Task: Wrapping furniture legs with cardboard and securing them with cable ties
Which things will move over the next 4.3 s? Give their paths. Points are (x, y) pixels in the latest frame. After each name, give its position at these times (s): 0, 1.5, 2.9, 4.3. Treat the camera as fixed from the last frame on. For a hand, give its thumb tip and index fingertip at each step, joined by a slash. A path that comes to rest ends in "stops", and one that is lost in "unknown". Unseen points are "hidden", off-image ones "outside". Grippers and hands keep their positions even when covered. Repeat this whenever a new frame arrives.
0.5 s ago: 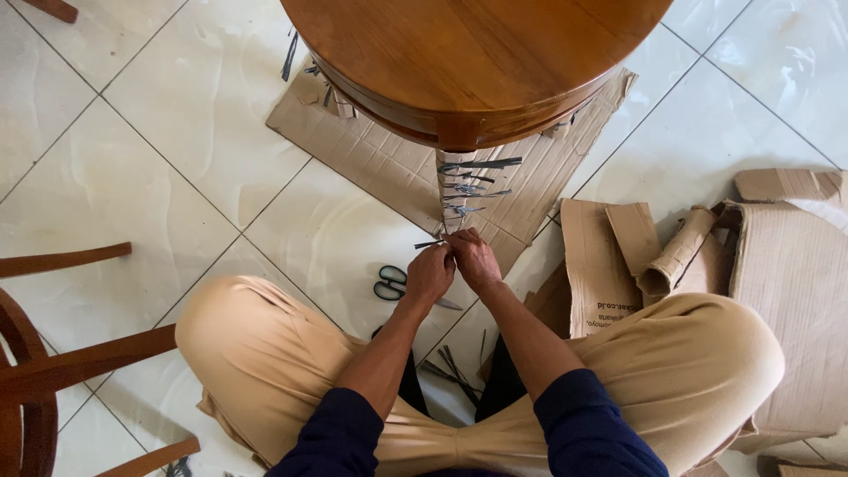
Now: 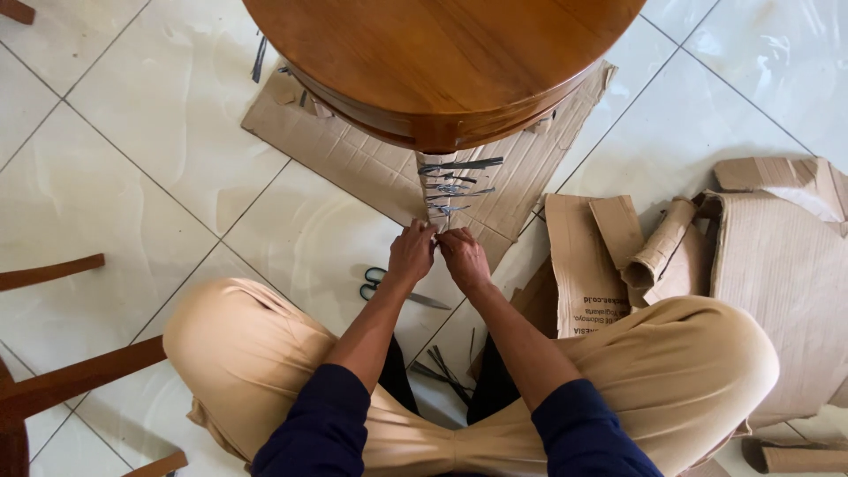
left hand: (432, 242)/(434, 229) (412, 229)/(414, 232) (436, 228)/(431, 231) (439, 237)/(435, 237)
right hand: (442, 244)/(436, 239) (478, 215)/(472, 217) (448, 233)/(443, 236) (448, 231)/(442, 238)

